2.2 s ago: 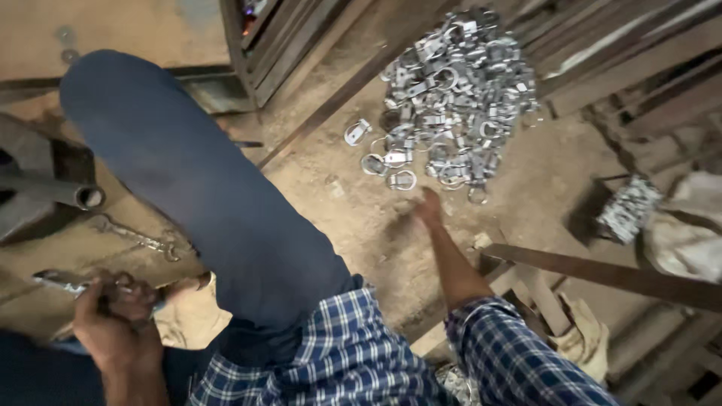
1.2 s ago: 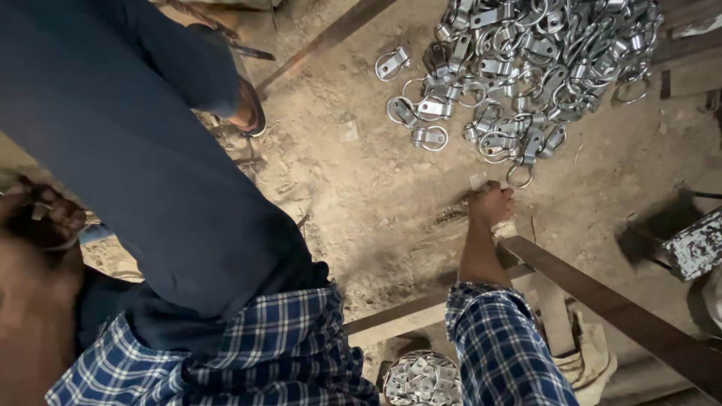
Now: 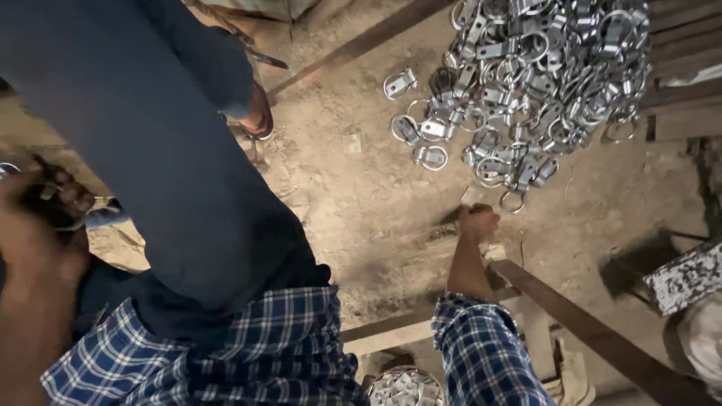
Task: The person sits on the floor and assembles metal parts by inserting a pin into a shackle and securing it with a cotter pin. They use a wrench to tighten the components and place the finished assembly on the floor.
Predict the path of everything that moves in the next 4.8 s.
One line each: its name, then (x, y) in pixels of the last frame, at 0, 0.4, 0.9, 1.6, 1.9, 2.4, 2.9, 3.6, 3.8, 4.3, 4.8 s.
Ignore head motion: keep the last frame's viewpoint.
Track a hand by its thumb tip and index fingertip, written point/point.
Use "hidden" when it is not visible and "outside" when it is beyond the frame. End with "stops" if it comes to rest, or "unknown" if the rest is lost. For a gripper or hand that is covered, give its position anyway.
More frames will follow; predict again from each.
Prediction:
steel ring shackle with flat strap: (23, 183) (13, 170) (73, 188) (34, 222) (58, 225) (65, 218) (71, 210) (86, 249) (86, 243) (106, 225) (187, 189)
small square metal plate: (470, 197) (477, 195) (470, 146) (210, 201) (235, 168) (207, 157) (172, 143) stops
small square metal plate: (353, 143) (353, 143) (353, 143) (353, 143) (353, 143) (353, 143) (353, 143) (353, 143) (353, 143) (390, 135) hidden
left hand: (37, 178)/(45, 179) (28, 163)/(38, 161) (83, 181)/(99, 181) (48, 214)/(58, 210) (63, 218)/(74, 208) (71, 214)/(86, 207) (83, 222)/(78, 195) (106, 252)/(74, 242) (113, 245)/(87, 230) (117, 237)/(111, 219) (181, 206)/(201, 190)
right hand: (465, 202)/(480, 204) (467, 200)/(481, 207) (472, 167)/(473, 167) (222, 206)/(215, 193) (236, 173)/(234, 154) (246, 123)/(249, 112) (160, 47)/(147, 15) (367, 166)/(381, 151) (370, 164)/(387, 157) (390, 155)/(399, 151) (479, 154)/(478, 145)

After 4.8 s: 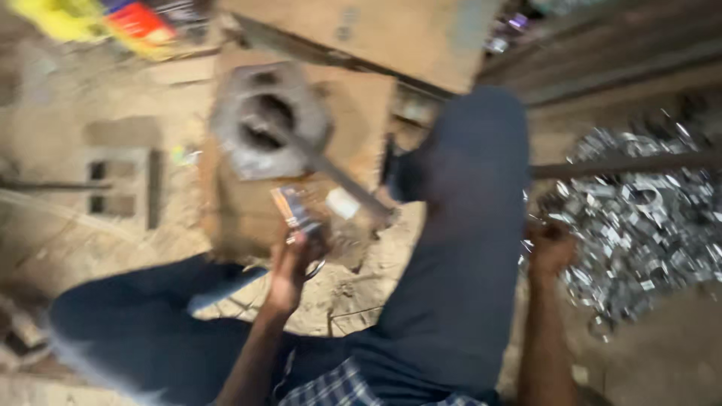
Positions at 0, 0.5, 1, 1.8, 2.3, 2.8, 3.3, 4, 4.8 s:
steel ring shackle with flat strap: (300, 223) (246, 250) (248, 220) (249, 201) (241, 202) (247, 195) (257, 207) (225, 234) (263, 219)
small square metal plate: hidden hidden hidden hidden hidden hidden (361, 171) (219, 245) (220, 253)
left hand: (297, 239)/(308, 225) (262, 256)/(271, 246) (250, 227)/(262, 210) (246, 210)/(257, 187) (238, 211)/(251, 181) (235, 207)/(261, 182) (230, 216)/(260, 190) (198, 235)/(238, 196) (237, 218)/(252, 190)
right hand: (547, 219)/(548, 211) (472, 179)/(480, 170) (382, 209)/(388, 197) (368, 191)/(368, 175) (370, 182)/(372, 173) (360, 179)/(365, 174) (410, 147)/(417, 136) (281, 218)/(280, 201) (287, 217)/(287, 201)

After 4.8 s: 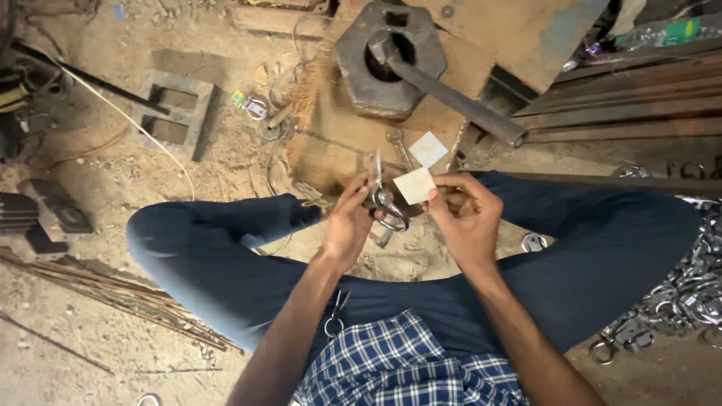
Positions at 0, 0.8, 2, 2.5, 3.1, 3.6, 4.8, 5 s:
steel ring shackle with flat strap: (381, 196) (384, 188) (374, 196) (365, 188) (354, 184) (352, 185) (342, 126) (341, 128)
small square metal plate: (415, 185) (391, 201) (407, 185) (400, 179) (389, 175) (375, 170) (419, 155) (425, 152)
left hand: (364, 186)/(379, 170) (382, 204)/(378, 166) (393, 206)/(376, 166) (379, 194)/(362, 166) (359, 182)/(335, 156) (358, 184)/(330, 152) (355, 143)/(326, 108) (387, 159)/(376, 133)
right hand: (429, 192)/(431, 180) (411, 211)/(414, 202) (424, 190)/(428, 179) (408, 185)/(413, 165) (391, 188)/(397, 153) (378, 181)/(379, 148) (428, 168)/(435, 162) (428, 169)/(434, 162)

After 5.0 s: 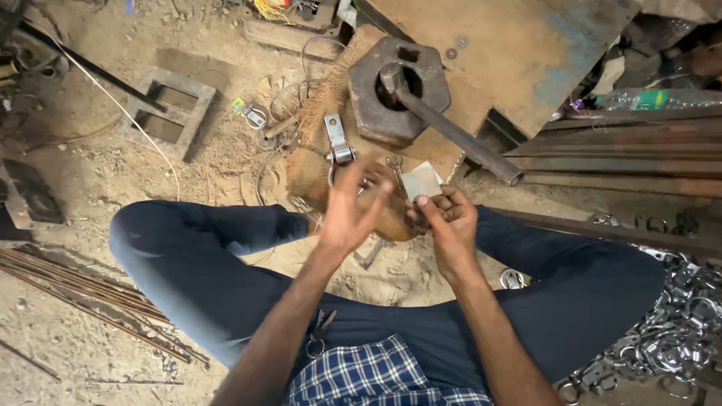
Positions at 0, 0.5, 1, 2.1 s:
small square metal plate: (420, 184) (371, 168) (372, 114) (371, 141)
left hand: (384, 188)/(376, 162) (369, 176)/(370, 170) (365, 117)/(359, 106) (363, 138)/(360, 147)
right hand: (421, 201)/(427, 194) (503, 166)/(472, 162) (436, 157)/(433, 114) (443, 186)/(452, 147)

